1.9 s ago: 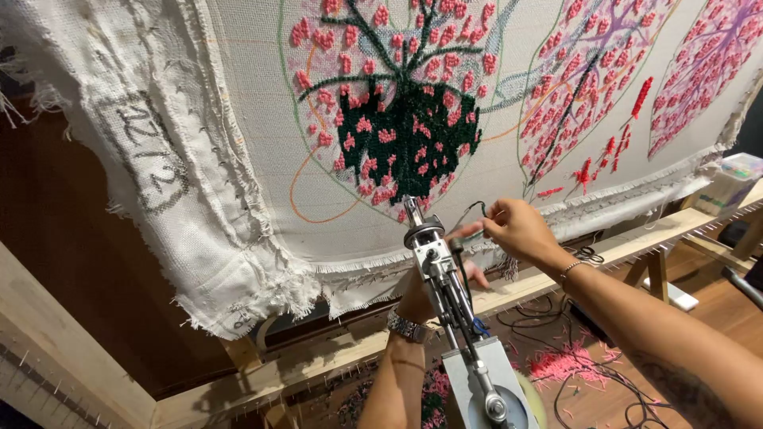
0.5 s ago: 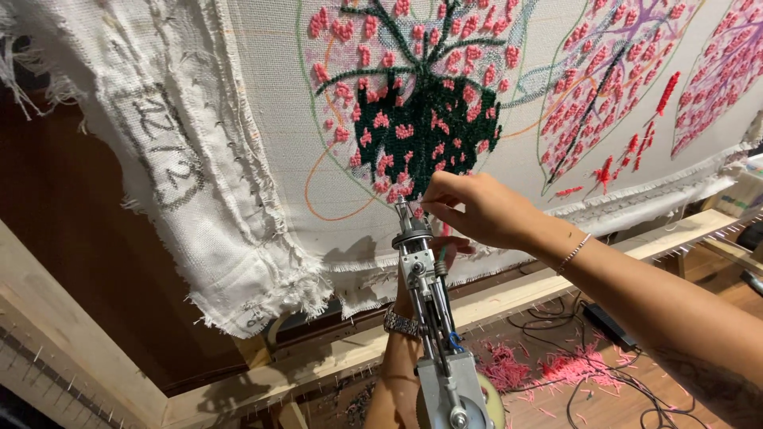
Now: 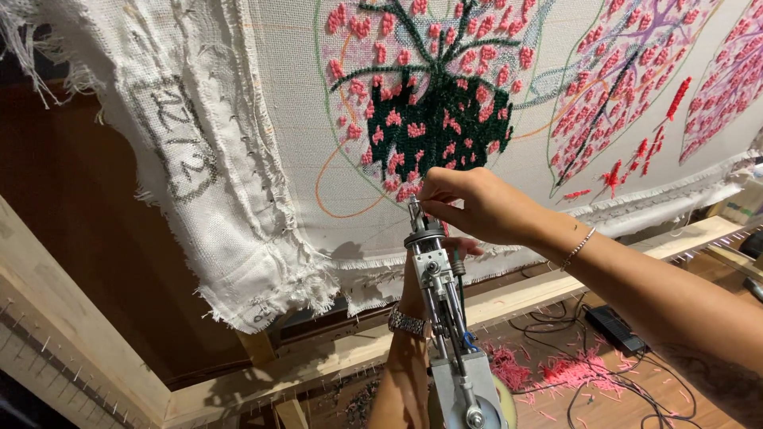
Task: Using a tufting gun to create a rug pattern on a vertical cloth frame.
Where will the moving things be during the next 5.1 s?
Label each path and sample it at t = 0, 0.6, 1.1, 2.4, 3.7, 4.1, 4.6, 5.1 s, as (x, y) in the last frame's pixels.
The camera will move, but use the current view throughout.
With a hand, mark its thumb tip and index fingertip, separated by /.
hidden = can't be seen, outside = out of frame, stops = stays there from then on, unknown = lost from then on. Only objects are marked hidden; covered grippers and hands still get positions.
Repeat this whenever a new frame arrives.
tufting gun with blue handle: (455, 352) (446, 349) (425, 346) (447, 348) (434, 361) (432, 364) (405, 355) (404, 354)
wire yarn threader with tassel: (444, 228) (403, 237) (377, 243) (386, 228) (461, 226) (565, 245) (665, 293) (507, 324)
dark green yarn strand: (457, 256) (449, 258) (429, 272) (445, 247) (455, 289) (460, 245) (432, 286) (434, 305)
left hand: (440, 239)/(466, 244) (442, 246)/(470, 244) (445, 247)/(455, 236) (438, 247)/(449, 239) (475, 261)/(471, 233) (434, 250)/(472, 243) (443, 253)/(447, 236) (445, 255)/(445, 232)
right hand: (426, 210)/(430, 201) (417, 215)/(407, 213) (446, 215)/(427, 194) (442, 218)/(431, 196) (461, 207)/(453, 213) (542, 215)/(543, 215) (612, 223)/(609, 219) (483, 244)/(482, 261)

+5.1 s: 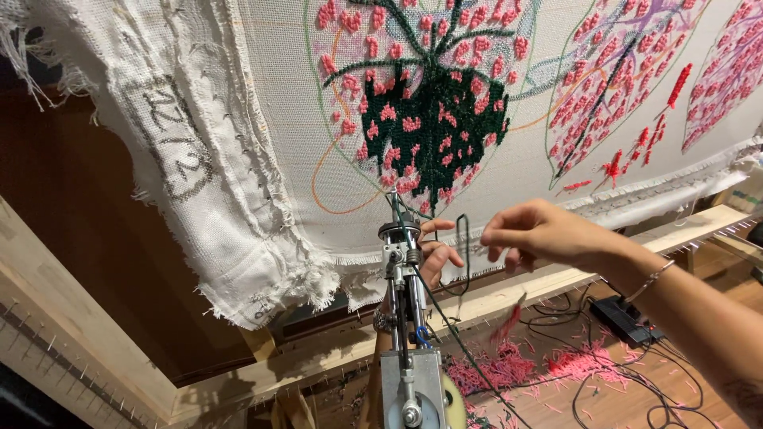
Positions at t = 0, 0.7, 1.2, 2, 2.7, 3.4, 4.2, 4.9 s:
tufting gun with blue handle: (409, 348) (421, 351) (394, 351) (407, 349) (414, 333) (415, 331) (424, 326) (481, 294)
wire yarn threader with tassel: (513, 316) (467, 337) (470, 290) (538, 238) (522, 211) (510, 211) (516, 215) (506, 206)
dark green yarn strand: (439, 298) (444, 292) (423, 309) (437, 317) (438, 302) (437, 300) (438, 284) (457, 208)
left hand: (449, 248)/(449, 225) (450, 249)/(448, 252) (437, 249)/(433, 254) (438, 252)/(436, 258) (439, 243)/(422, 248) (436, 245)/(423, 249) (391, 230)/(413, 235) (410, 234)/(418, 235)
right hand: (487, 236)/(486, 253) (456, 259)/(467, 274) (511, 196)/(505, 202) (556, 159)/(567, 157) (557, 135)/(554, 142) (539, 135)/(540, 142) (538, 143)/(550, 132) (487, 229)/(467, 234)

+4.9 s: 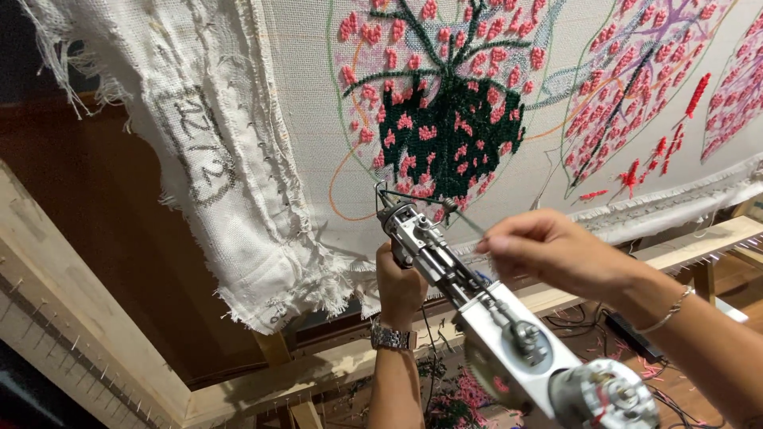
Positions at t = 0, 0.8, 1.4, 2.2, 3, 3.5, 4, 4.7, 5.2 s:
tufting gun with blue handle: (491, 310) (521, 300) (527, 292) (519, 288) (510, 266) (499, 241) (557, 248) (576, 253) (590, 253)
dark green yarn strand: (467, 223) (484, 210) (470, 201) (509, 209) (430, 185) (433, 275) (460, 297) (476, 312) (492, 307)
left hand: (420, 247)/(427, 248) (410, 247)/(406, 260) (411, 244)/(405, 264) (407, 243)/(401, 262) (410, 243)/(399, 259) (403, 252)/(394, 258) (463, 267)/(455, 254) (491, 271)/(499, 272) (499, 279)/(511, 280)
right hand: (498, 244)/(477, 248) (705, 224)/(699, 234) (483, 227)/(481, 238) (574, 236)/(571, 245) (559, 268)/(544, 265) (606, 338)/(564, 300) (609, 301)/(603, 289) (633, 308)/(638, 293) (649, 314)/(632, 309)

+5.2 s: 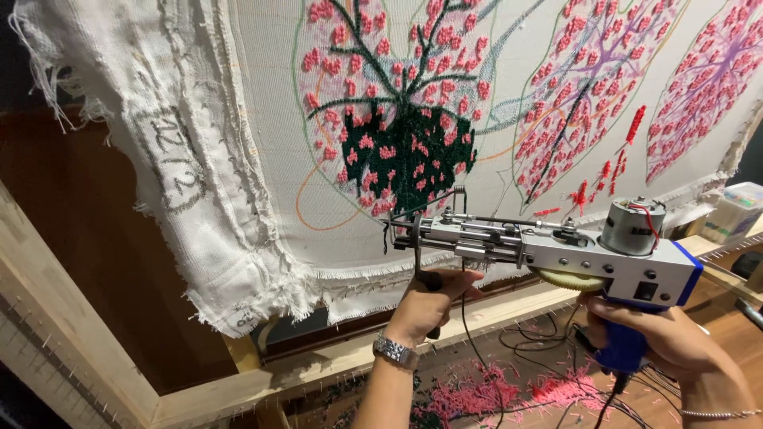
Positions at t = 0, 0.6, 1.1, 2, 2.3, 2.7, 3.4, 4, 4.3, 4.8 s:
tufting gun with blue handle: (551, 253) (561, 211) (575, 160) (560, 152) (573, 156) (572, 152) (532, 145) (517, 152) stops
dark green yarn strand: (464, 304) (457, 286) (475, 253) (461, 248) (465, 248) (467, 248) (451, 244) (444, 249) (452, 248) (456, 248)
left hand: (469, 276)/(481, 278) (472, 241)/(484, 246) (480, 188)/(491, 195) (473, 180)/(482, 189) (480, 183)/(490, 190) (478, 184)/(487, 191) (460, 164)/(465, 176) (447, 162)/(451, 174) stops
right hand: (602, 308)/(590, 305) (624, 274)/(609, 282) (639, 232)/(612, 230) (598, 217)/(583, 220) (628, 221)/(606, 220) (629, 222)/(602, 222) (561, 209)/(551, 212) (535, 220)/(532, 225) (537, 216)/(538, 226) (534, 223)/(533, 230)

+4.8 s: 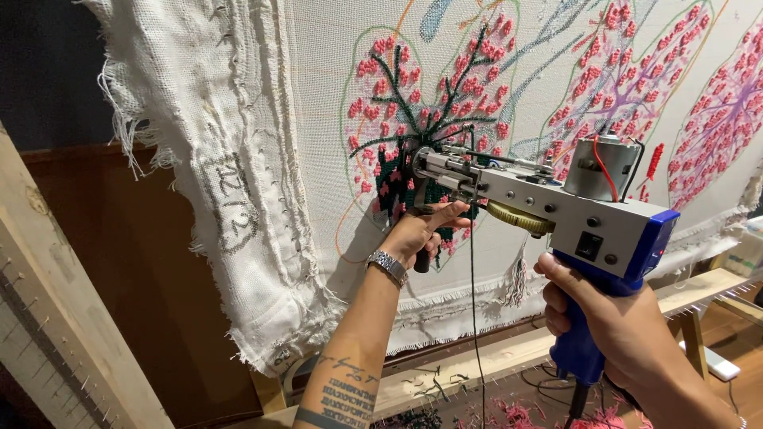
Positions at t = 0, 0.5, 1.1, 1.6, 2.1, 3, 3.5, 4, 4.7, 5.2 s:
tufting gun with blue handle: (531, 200) (537, 203) (535, 197) (551, 206) (581, 213) (608, 219) (612, 220) (613, 218) (616, 223) (598, 241)
dark green yarn strand: (473, 286) (477, 284) (474, 283) (487, 291) (508, 293) (525, 280) (534, 287) (539, 284) (543, 290) (513, 301)
left hand: (460, 203)/(465, 212) (459, 206)/(465, 215) (460, 201)/(464, 209) (474, 217)/(482, 212) (503, 232)/(507, 234) (427, 172)/(410, 165) (406, 156)/(401, 158) (423, 165)/(420, 143) (441, 182)/(422, 137) (512, 254)/(512, 241)
right hand: (550, 267)/(548, 272) (555, 272)/(547, 278) (556, 272)/(543, 271) (576, 285)/(556, 275) (625, 297)/(604, 278) (650, 310)/(620, 288) (658, 315)/(624, 292) (662, 317)/(627, 293) (664, 325)/(627, 299) (646, 324)/(617, 300)

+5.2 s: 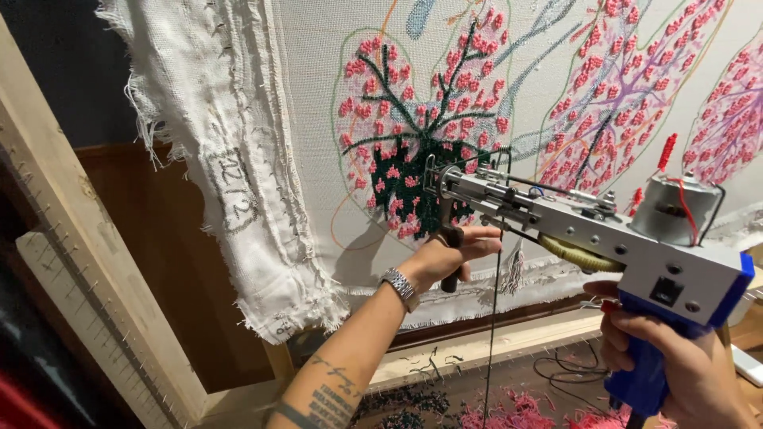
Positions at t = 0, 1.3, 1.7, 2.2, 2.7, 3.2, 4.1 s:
tufting gun with blue handle: (584, 236) (550, 199) (541, 194) (512, 186) (506, 198) stops
dark green yarn strand: (496, 292) (470, 277) (468, 277) (453, 280) (450, 277) stops
left hand: (494, 246)/(502, 234) (481, 232)/(475, 238) (478, 232)/(474, 236) (471, 211)/(467, 221) (458, 208)/(457, 212) stops
right hand: (625, 321)/(603, 296) (590, 273)/(567, 257) (578, 266)/(558, 251) (531, 257)/(523, 243) (510, 266)/(510, 265) (516, 274)/(508, 264) (518, 269)/(513, 265)

